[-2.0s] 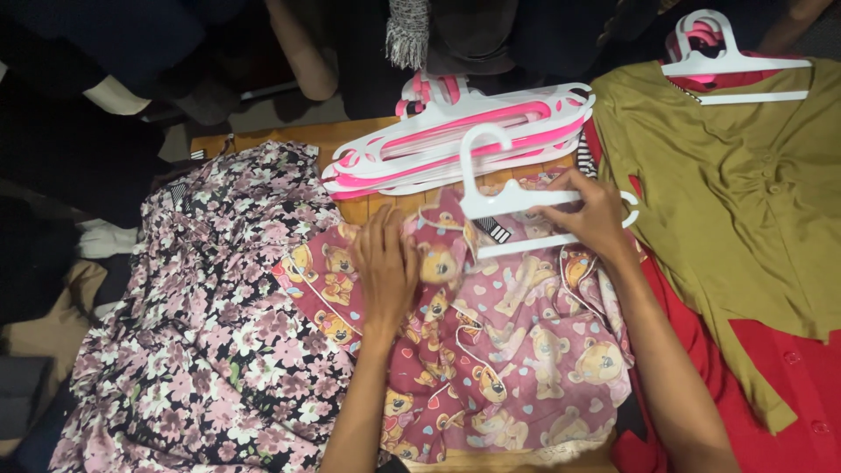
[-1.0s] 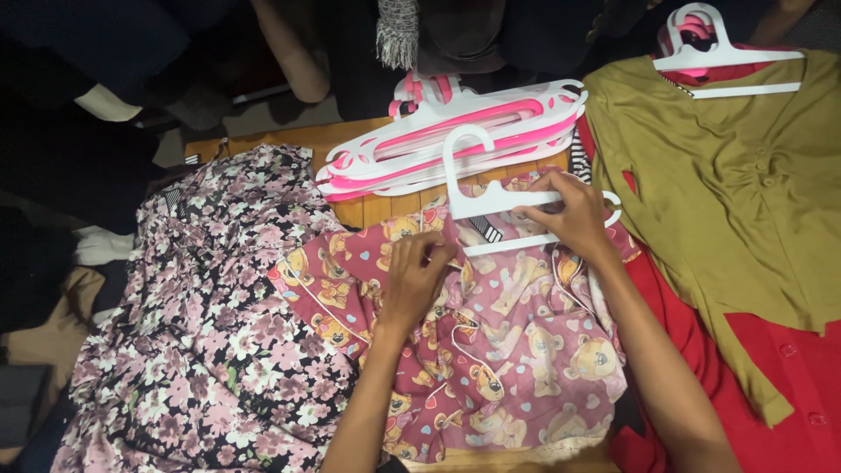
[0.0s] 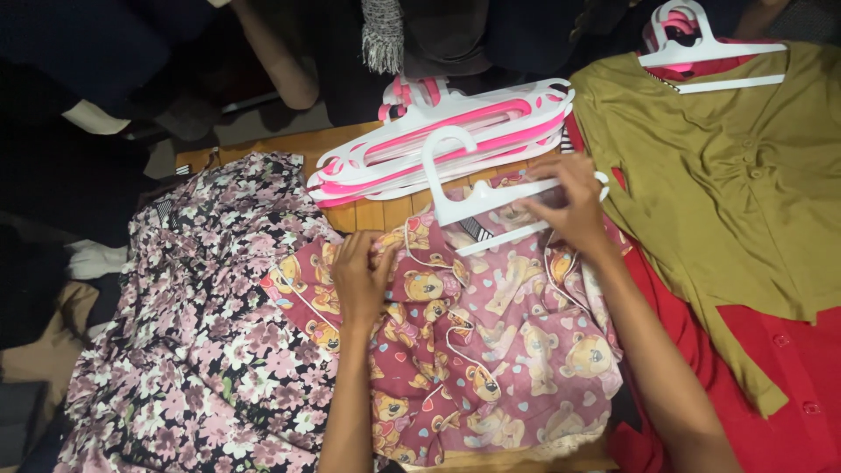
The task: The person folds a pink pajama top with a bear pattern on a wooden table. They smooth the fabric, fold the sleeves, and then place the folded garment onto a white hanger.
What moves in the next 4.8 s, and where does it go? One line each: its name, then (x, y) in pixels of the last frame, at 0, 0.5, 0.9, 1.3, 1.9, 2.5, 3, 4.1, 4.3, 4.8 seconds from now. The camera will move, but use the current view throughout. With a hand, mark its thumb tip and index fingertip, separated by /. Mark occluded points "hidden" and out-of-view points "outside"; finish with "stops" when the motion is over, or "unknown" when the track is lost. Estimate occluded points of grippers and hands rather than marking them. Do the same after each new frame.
pink bear-print pajama top: (469, 315) (469, 314) (471, 311) (471, 307) (469, 307) (460, 288) (468, 266) stops
white plastic hanger: (460, 217) (444, 207) (440, 217) (442, 223) (429, 211) (421, 186) (447, 141) (448, 165) stops
left hand: (397, 252)/(385, 246) (390, 243)/(375, 234) (382, 252)/(369, 243) (380, 254)/(367, 245) (364, 242)/(354, 234) (365, 231)/(351, 226) (380, 176)/(364, 163) (465, 242)/(455, 220) (479, 229)/(443, 182) (444, 255)/(438, 222)
right hand: (519, 197)/(532, 179) (565, 198)/(575, 172) (587, 171)/(579, 161) (613, 149)/(597, 137) (590, 169)/(595, 175) (513, 267)/(501, 252) (504, 247)/(517, 242) (503, 233)/(507, 219) (503, 223)/(508, 209) (490, 245)/(486, 232)

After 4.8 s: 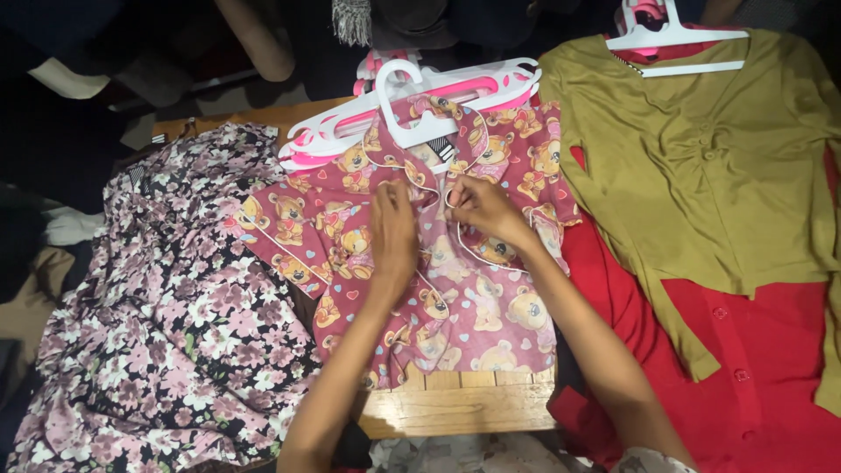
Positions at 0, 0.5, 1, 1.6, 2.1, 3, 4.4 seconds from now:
left hand: (410, 224)/(404, 191) (425, 298)/(429, 283) (447, 260)/(449, 246) (432, 228)/(423, 220) (432, 233)/(423, 209) (429, 227)/(416, 209) (427, 219)/(414, 207)
right hand: (455, 215)/(452, 203) (457, 212)/(455, 202) (470, 196)/(463, 197) (449, 220)/(439, 213) (448, 223)/(435, 216) (449, 220)/(437, 212) (437, 212)/(430, 197)

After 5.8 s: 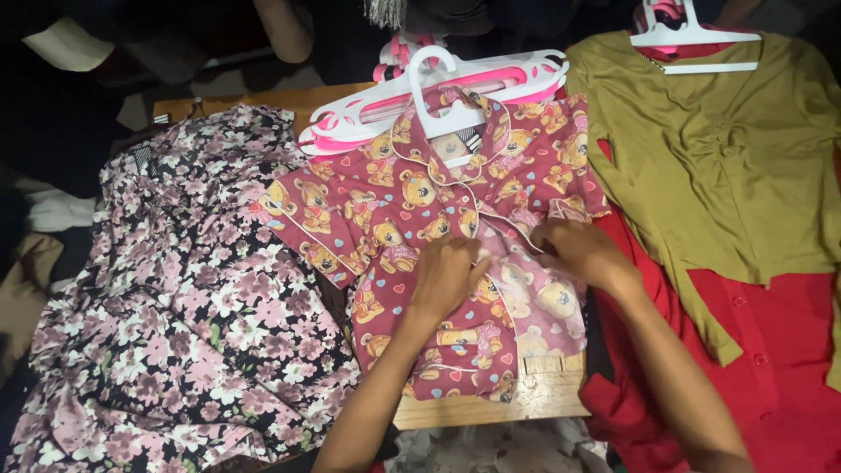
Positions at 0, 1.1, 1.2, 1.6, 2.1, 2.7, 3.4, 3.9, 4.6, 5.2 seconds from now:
left hand: (491, 265)/(476, 259) (471, 285)/(457, 265) (474, 279)/(458, 267) (469, 264)/(460, 256) (473, 260)/(473, 260) (469, 247)/(479, 251) (483, 261)/(478, 254) (486, 260)/(480, 253) (474, 261)/(476, 255) (470, 249)/(473, 242)
right hand: (537, 260)/(538, 249) (499, 307)/(489, 294) (495, 277)/(490, 266) (480, 265)/(480, 259) (493, 257)/(484, 247) (495, 252)/(486, 242) (493, 252)/(487, 244) (494, 256)/(488, 245) (488, 258)/(487, 249) (492, 239)/(485, 240)

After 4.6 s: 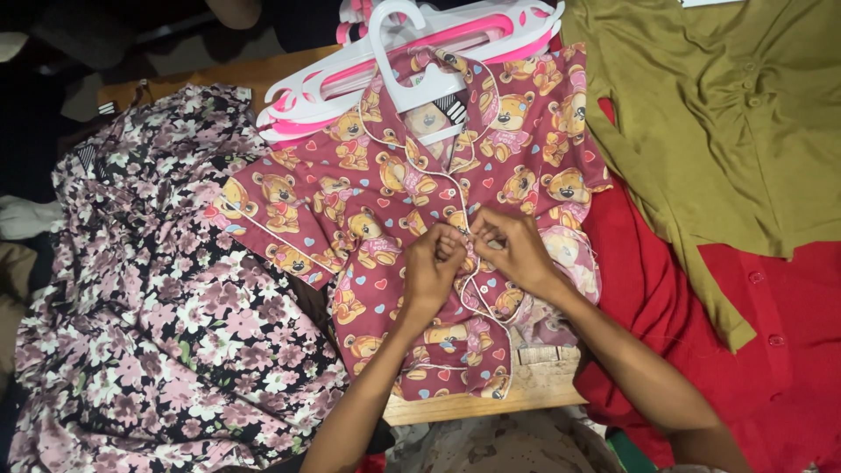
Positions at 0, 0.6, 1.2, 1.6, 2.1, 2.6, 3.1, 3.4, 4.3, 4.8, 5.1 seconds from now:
left hand: (460, 251)/(462, 244) (454, 240)/(458, 232) (489, 262)/(472, 238) (464, 256)/(457, 247) (466, 249)/(457, 247) (471, 247)/(465, 246) (467, 248)/(462, 246) (470, 244)/(468, 243) (473, 245)/(469, 240) (481, 243)/(472, 242) (478, 240)/(471, 237)
right hand: (475, 246)/(473, 238) (477, 228)/(469, 230) (489, 248)/(455, 201) (481, 261)/(478, 239) (479, 238)/(475, 225) (484, 251)/(485, 243) (484, 252)/(481, 247) (486, 249)/(480, 245) (481, 236)/(476, 231) stops

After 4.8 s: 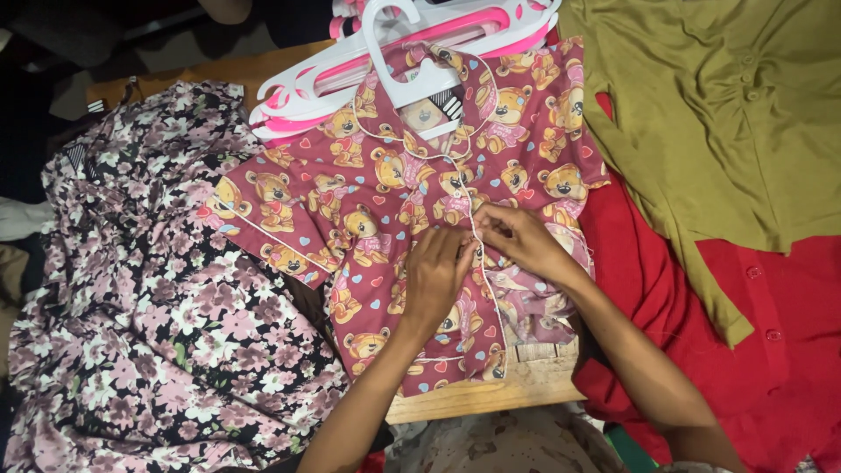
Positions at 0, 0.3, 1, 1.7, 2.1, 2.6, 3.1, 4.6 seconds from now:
left hand: (478, 242)/(469, 241) (475, 239)/(468, 236) (473, 239)/(470, 233) (463, 241)/(465, 237) (453, 274)/(458, 258) (452, 286)/(460, 285) (457, 311)/(464, 303) (477, 280)/(478, 272)
right hand: (478, 235)/(475, 233) (478, 236)/(472, 228) (477, 233)/(477, 205) (479, 251)/(450, 221) (525, 270)/(517, 251) (528, 309)/(550, 328) (492, 291)/(482, 276) (481, 268)/(473, 261)

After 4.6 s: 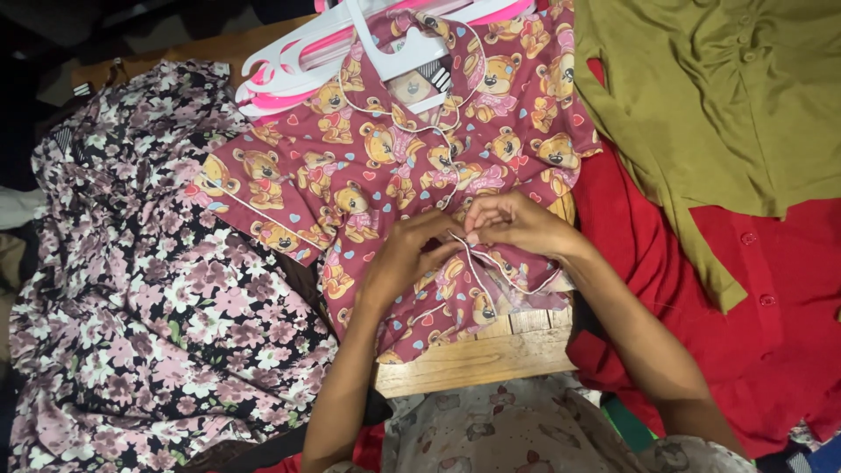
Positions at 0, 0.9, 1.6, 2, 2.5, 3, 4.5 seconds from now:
left hand: (466, 248)/(466, 239) (453, 247)/(453, 222) (454, 240)/(454, 218) (459, 242)/(453, 235) (469, 233)/(465, 231) (465, 260)/(472, 238) (465, 247)/(464, 243)
right hand: (471, 237)/(462, 231) (469, 241)/(459, 226) (470, 239)/(464, 234) (472, 230)/(462, 235) (470, 218)/(461, 215) (482, 215)/(450, 181) (475, 245)/(465, 233)

